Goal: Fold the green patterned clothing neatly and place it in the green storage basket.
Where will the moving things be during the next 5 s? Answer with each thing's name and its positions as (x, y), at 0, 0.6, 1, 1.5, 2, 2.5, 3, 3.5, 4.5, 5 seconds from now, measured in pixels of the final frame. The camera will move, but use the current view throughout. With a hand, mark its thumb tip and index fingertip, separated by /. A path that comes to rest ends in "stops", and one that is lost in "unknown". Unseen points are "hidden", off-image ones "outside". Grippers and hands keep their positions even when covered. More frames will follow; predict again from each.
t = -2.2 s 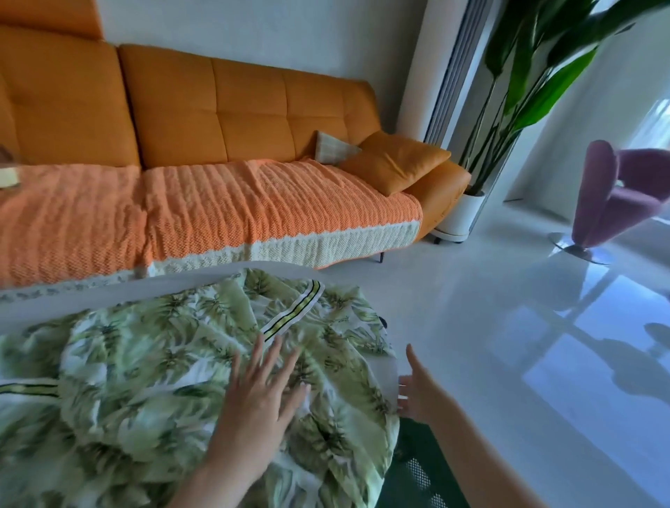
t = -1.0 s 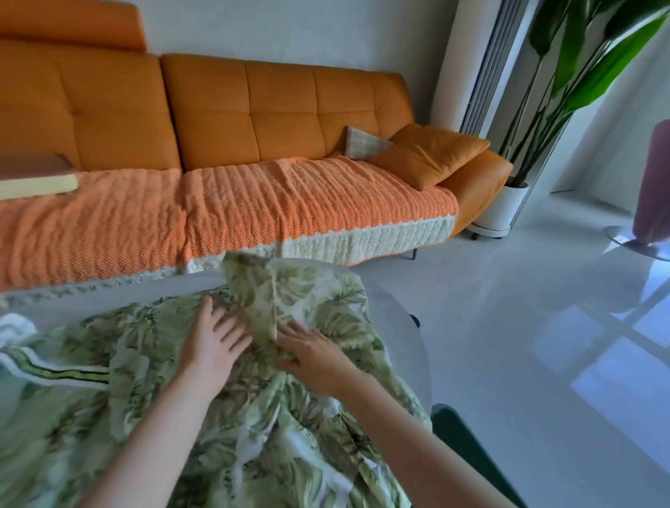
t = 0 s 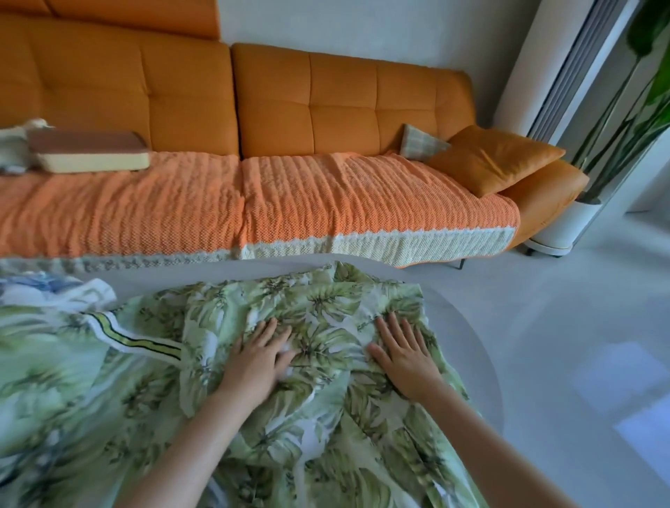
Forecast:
green leaf-patterned garment: (277, 403) (184, 447) (177, 431) (172, 429) (236, 421) (257, 406) (271, 403) (274, 403) (299, 395) (347, 376)
left hand: (284, 345)/(289, 317) outside outside outside (170, 379)/(197, 319) (186, 383)/(222, 330) (168, 318)/(155, 287) (177, 322)/(167, 295) (146, 276)/(135, 257) (255, 271)/(245, 244)
right hand: (372, 343)/(380, 314) (122, 390)/(136, 343) outside outside (194, 287)/(215, 297) (247, 319)/(246, 301) (311, 312)/(327, 282) (249, 347)/(265, 311) (125, 404)/(136, 359) (279, 359)/(297, 310)

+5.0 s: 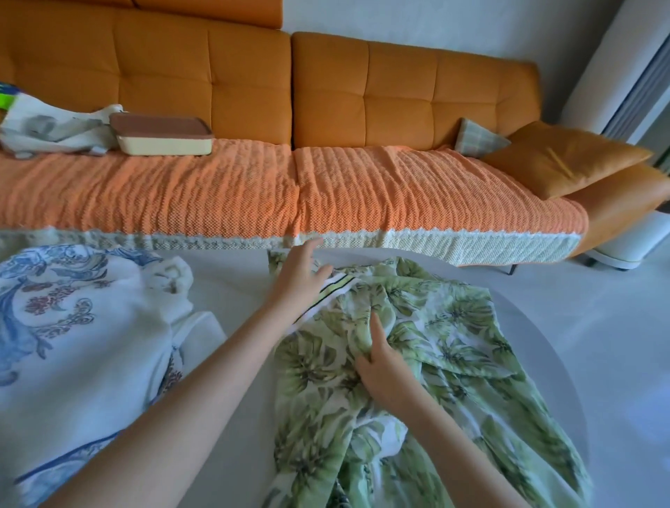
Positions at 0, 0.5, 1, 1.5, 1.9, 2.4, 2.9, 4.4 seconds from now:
green leaf-patterned garment: (424, 377) (423, 388) (415, 439) (416, 485) (428, 502) outside (427, 504) outside
left hand: (333, 261)/(322, 234) (333, 343)/(332, 309) (268, 469)/(251, 447) outside outside outside outside outside
right hand: (355, 351)/(372, 304) (343, 361)/(337, 331) (352, 387)/(353, 353) outside/(326, 465) outside outside outside outside

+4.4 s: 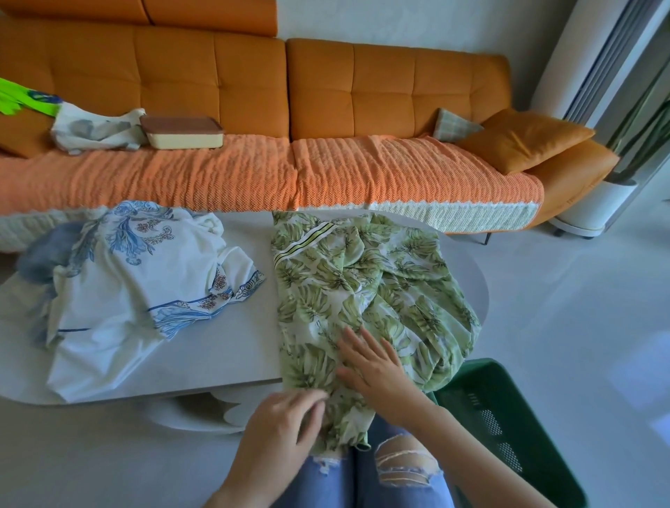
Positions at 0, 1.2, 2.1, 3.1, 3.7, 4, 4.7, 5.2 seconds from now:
green leaf-patterned garment: (366, 309) (371, 305) (348, 298) (345, 293) (351, 305) (354, 311) (340, 312) (339, 315)
left hand: (325, 409)/(331, 407) (375, 268)/(365, 249) (384, 248)/(376, 221) (359, 235)/(365, 221) (372, 295)/(382, 277) (372, 325)/(371, 293) (362, 344)/(336, 327) (338, 341)/(331, 327)
right hand: (341, 368)/(336, 330) (424, 268)/(435, 275) (353, 277)/(354, 247) (359, 299)/(362, 274) (428, 310)/(427, 318) (434, 341)/(439, 338) (376, 367)/(358, 354) (408, 385)/(407, 381)

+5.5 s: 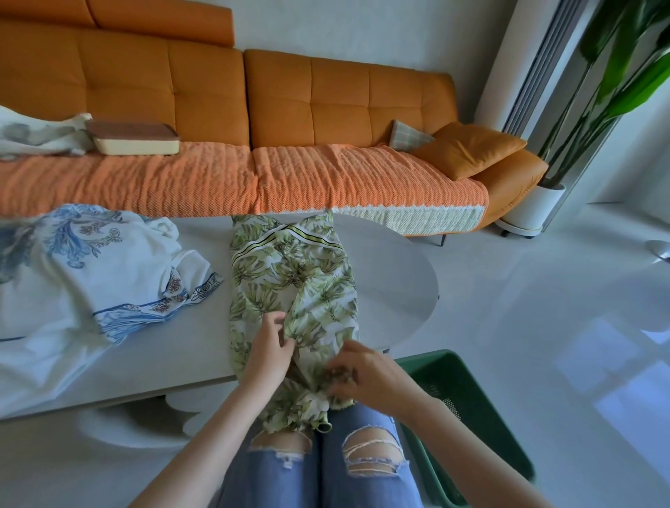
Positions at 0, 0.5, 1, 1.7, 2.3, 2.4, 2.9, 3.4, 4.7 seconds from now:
green leaf-patterned garment: (295, 309) (297, 314) (292, 285) (289, 282) (295, 290) (297, 291) (295, 290) (293, 289) (291, 294)
left hand: (289, 334)/(283, 313) (222, 398)/(282, 355) (260, 303)/(255, 316) (321, 292)/(319, 264) (333, 262)/(323, 259) (334, 281)/(323, 275) (267, 261)/(255, 258) (235, 297)/(228, 300) (223, 357)/(244, 303)
right hand: (326, 382)/(323, 366) (372, 374)/(337, 333) (330, 286)/(327, 301) (333, 296)/(337, 299) (351, 309)/(347, 305) (354, 289)/(350, 300) (355, 274)/(355, 287) (343, 306)/(353, 311) (364, 338)/(345, 293)

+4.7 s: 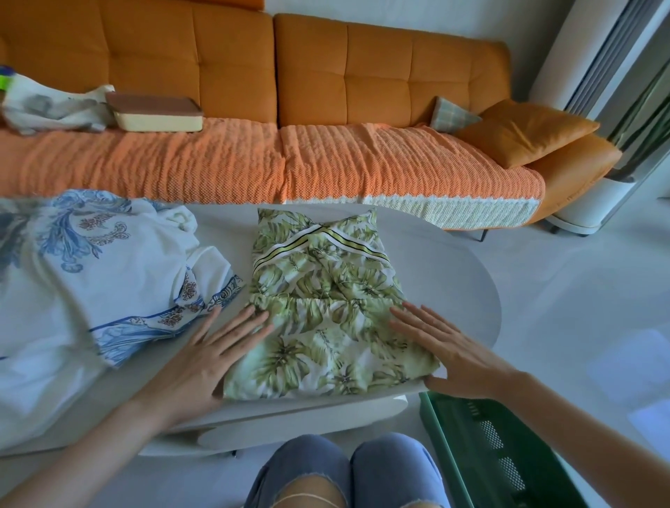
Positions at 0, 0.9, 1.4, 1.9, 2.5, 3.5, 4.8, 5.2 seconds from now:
green leaf-patterned garment: (325, 312) (325, 274) (316, 295) (316, 292) (314, 272) (311, 293) (560, 381) (523, 445)
left hand: (241, 384)/(268, 323) (263, 279)/(245, 262) (295, 361)/(291, 293) (255, 335)/(270, 294) (265, 258)/(248, 264) (276, 281)/(267, 261) (494, 315)/(530, 304) (486, 389)/(509, 385)
right hand: (414, 374)/(392, 315) (391, 278)/(399, 261) (362, 349)/(354, 288) (390, 322)/(377, 291) (374, 259)/(383, 262) (347, 280)/(361, 260) (590, 434)/(604, 411) (540, 488)/(557, 474)

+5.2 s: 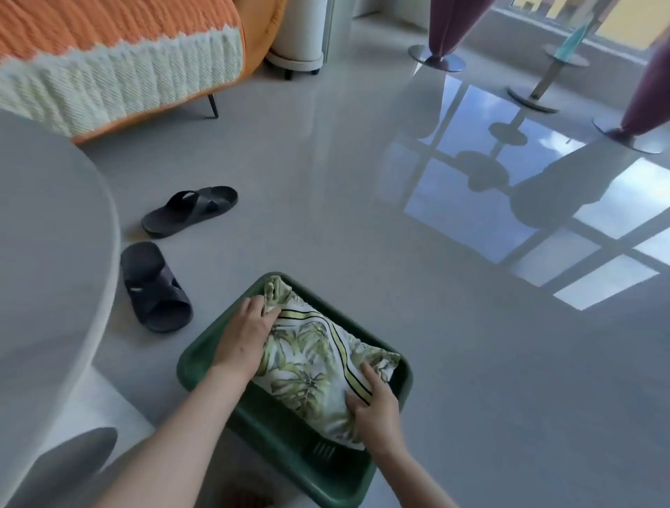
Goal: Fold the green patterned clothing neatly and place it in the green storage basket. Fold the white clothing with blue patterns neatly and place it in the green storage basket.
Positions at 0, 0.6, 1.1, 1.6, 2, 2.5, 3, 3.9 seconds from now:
green leaf-patterned garment: (314, 367) (293, 391) (291, 404) (291, 404) hidden hidden hidden hidden
left hand: (252, 328)/(277, 301) (287, 394)/(280, 356) (291, 351)/(295, 327) unknown
right hand: (348, 395)/(358, 362) (301, 415)/(335, 379) (317, 382)/(347, 334) outside/(8, 207) unknown

